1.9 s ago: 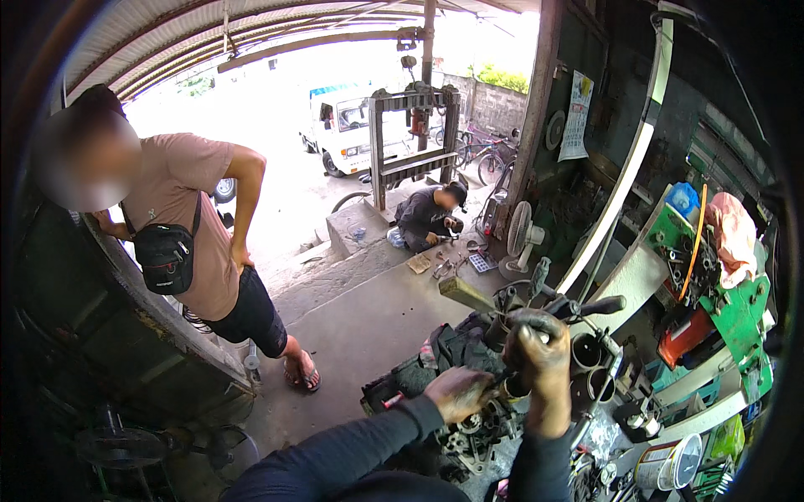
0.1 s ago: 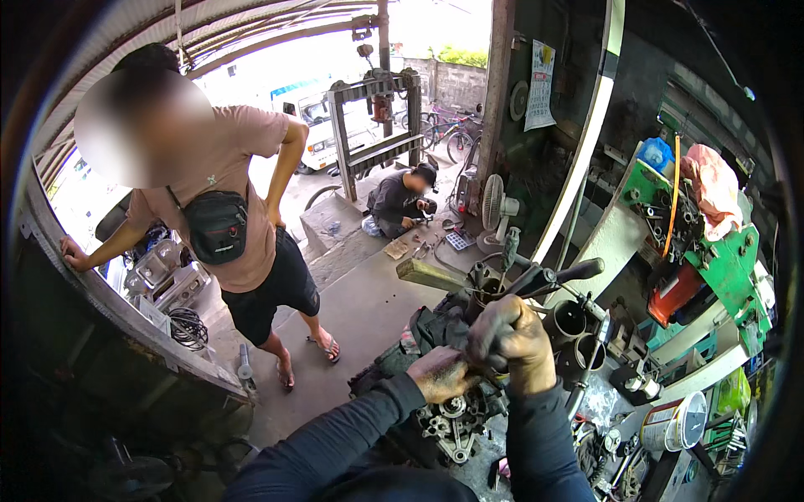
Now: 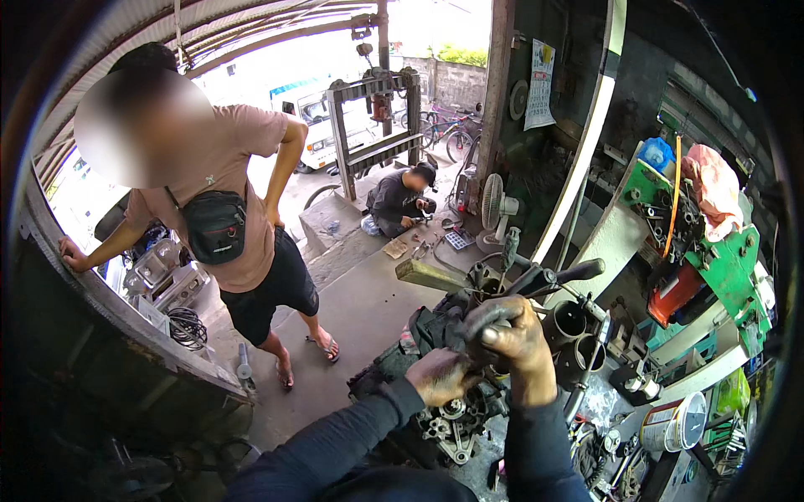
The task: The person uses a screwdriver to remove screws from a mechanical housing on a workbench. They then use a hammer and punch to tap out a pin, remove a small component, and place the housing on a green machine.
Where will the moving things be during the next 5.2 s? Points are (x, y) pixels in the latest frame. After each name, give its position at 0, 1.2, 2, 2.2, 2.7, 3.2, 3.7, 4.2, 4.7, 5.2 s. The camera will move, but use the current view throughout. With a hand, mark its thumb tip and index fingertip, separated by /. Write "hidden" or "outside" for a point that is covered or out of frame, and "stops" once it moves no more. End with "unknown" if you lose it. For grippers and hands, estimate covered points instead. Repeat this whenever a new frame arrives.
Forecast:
blue-handled screwdriver: (487, 356) (481, 346) (486, 343) (535, 390) (494, 426) (501, 425) (512, 415) (512, 411) (537, 418) (540, 423)
metal alternator housing: (454, 419) (453, 418) (458, 410) (453, 409) (454, 406) (454, 407) (453, 407) (454, 414) (440, 407) (445, 402)
left hand: (474, 381)/(473, 370) (472, 375)/(466, 364) (476, 372)/(470, 364) (473, 372)/(465, 360) (480, 373)/(475, 365) (480, 371)/(475, 364) (480, 371)/(476, 362) (479, 430)/(488, 408) (502, 425)/(506, 414) (502, 432)/(501, 421)
right hand: (483, 331)/(465, 329) (492, 300)/(488, 291) (491, 277)/(483, 273) (606, 347)/(569, 319) (541, 390)/(527, 359) (553, 388)/(543, 366) (551, 376)/(548, 366) (503, 409)/(541, 361) (560, 413)/(586, 381) (549, 414)/(581, 384)

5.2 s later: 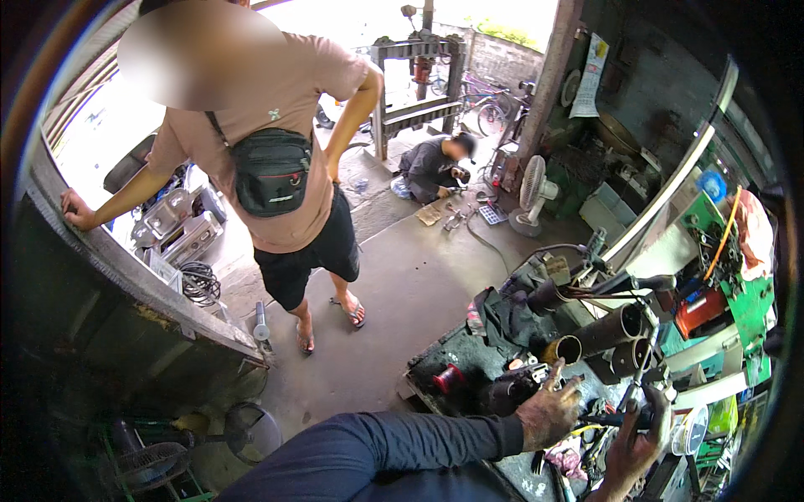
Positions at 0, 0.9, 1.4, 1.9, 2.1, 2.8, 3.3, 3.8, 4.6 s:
metal alternator housing: (515, 393) (516, 392) (519, 389) (518, 389) (518, 388) (517, 388) (518, 386) (520, 386) (540, 390)
right hand: (630, 411)/(653, 387) (629, 410)/(650, 387) (624, 411)/(645, 390) (617, 414)/(643, 384) (612, 423)/(634, 389) (628, 409)/(646, 387) (616, 415)/(641, 394) (616, 415)/(639, 387) (626, 426)/(621, 407)

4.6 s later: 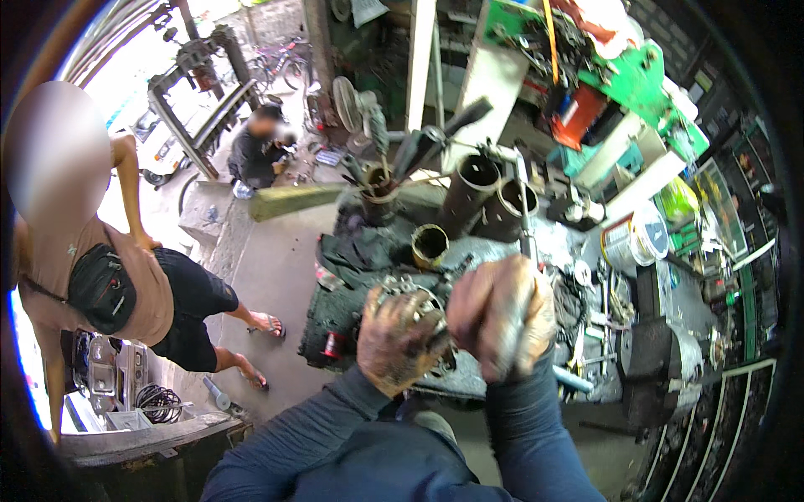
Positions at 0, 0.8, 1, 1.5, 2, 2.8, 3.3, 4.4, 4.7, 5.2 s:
blue-handled screwdriver: (452, 329) (452, 316) (470, 305) (472, 316) (541, 398) (514, 363) (495, 349) (484, 318) (504, 300) (486, 313)
left hand: (449, 340)/(439, 313) (447, 349)/(438, 324) (450, 342)/(437, 319) (446, 343)/(435, 320) (425, 298)/(432, 288) (390, 351)/(339, 306) (455, 337)/(447, 319) (445, 340)/(435, 321) (446, 331)/(435, 320) (447, 337)/(441, 316)
right hand: (485, 339)/(466, 312) (528, 336)/(480, 331) (512, 296)/(494, 276) (497, 301)/(499, 308) (606, 376)/(578, 364) (589, 380)/(506, 339) (510, 378)/(468, 350) (475, 301)/(493, 245) (468, 300)/(504, 240) (455, 315)/(468, 256)

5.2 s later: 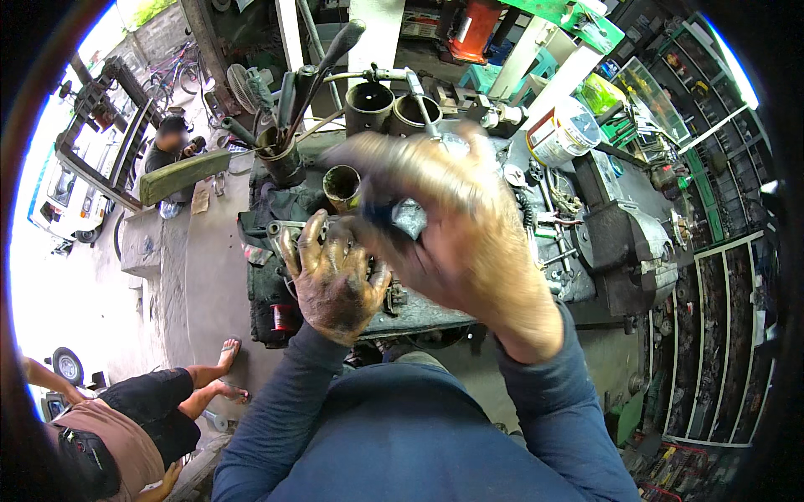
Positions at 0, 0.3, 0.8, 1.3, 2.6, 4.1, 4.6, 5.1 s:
blue-handled screwdriver: (383, 210) (389, 204) (364, 229) (394, 200) (375, 214) (393, 202) (380, 224) (376, 212)
right hand: (351, 224)/(338, 152) (351, 212)/(354, 141) (345, 243)/(312, 178) (375, 199)/(377, 119) (354, 225)/(345, 165) (368, 214)/(365, 139) (361, 245)/(344, 168) (374, 220)/(367, 129)

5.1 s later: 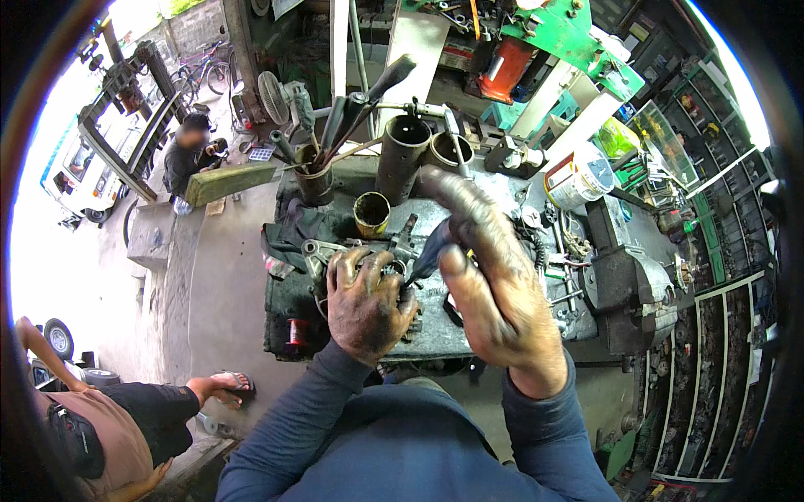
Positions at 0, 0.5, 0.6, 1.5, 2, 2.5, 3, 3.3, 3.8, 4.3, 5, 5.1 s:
blue-handled screwdriver: (433, 251) (451, 246) (437, 258) (430, 270) (444, 254) (447, 247) (431, 255) (432, 256) (437, 250) (442, 248) (452, 246) (445, 216)
left hand: (409, 294)/(395, 280) (410, 297)/(397, 280) (408, 295)/(396, 281) (410, 296)/(395, 281) (410, 297)/(397, 281) (409, 298)/(397, 280) (409, 297)/(402, 257) (409, 294)/(396, 237) (409, 291)/(394, 233) (407, 294)/(393, 234) (370, 327)/(359, 244) (379, 326)/(357, 242)
right hand: (430, 257)/(434, 176) (449, 236)/(460, 172) (436, 265)/(432, 188) (419, 294)/(411, 211) (450, 235)/(468, 169) (435, 246)/(439, 183) (424, 256)/(430, 192) (431, 266)/(422, 195) (432, 244)/(448, 176) (440, 238)/(450, 196) (497, 289)/(437, 296) (448, 266)/(392, 234)

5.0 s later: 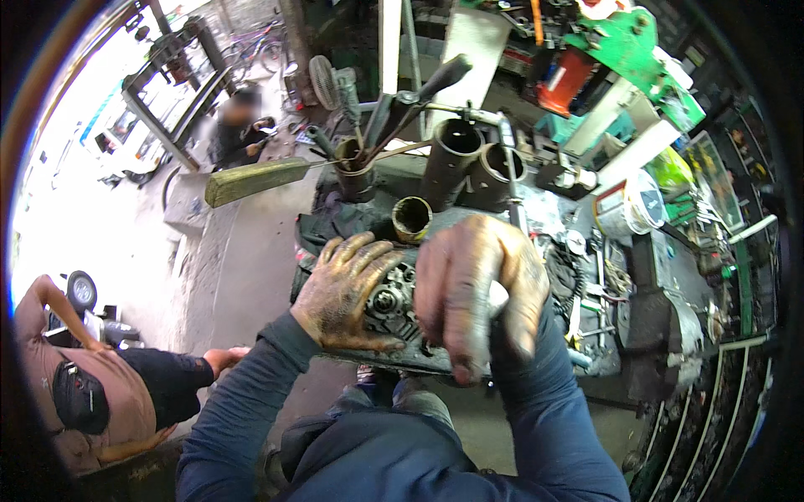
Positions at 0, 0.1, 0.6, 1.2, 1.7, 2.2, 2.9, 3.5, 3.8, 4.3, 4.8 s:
blue-handled screwdriver: (487, 299) (484, 266) (428, 266) (417, 256) (420, 254) (427, 268) (509, 362) (495, 292) (480, 298) (467, 332) (420, 292)
left hand: (392, 341)/(393, 254) (401, 341)/(391, 252) (417, 337)/(391, 253) (419, 339)/(384, 258) (409, 344)/(388, 256) (401, 344)/(398, 260) (406, 343)/(394, 250) (415, 339)/(373, 260) (413, 339)/(374, 259) (392, 355)/(400, 261) (415, 360)/(390, 269)
right hand: (526, 359)/(461, 349) (477, 328)/(422, 275) (496, 271)/(464, 237) (429, 257)/(440, 236) (472, 252)/(454, 238) (480, 346)/(485, 331) (608, 419)/(501, 353) (537, 293)/(460, 282) (530, 285)/(464, 286) (496, 409)/(461, 378) (499, 380)/(473, 368)

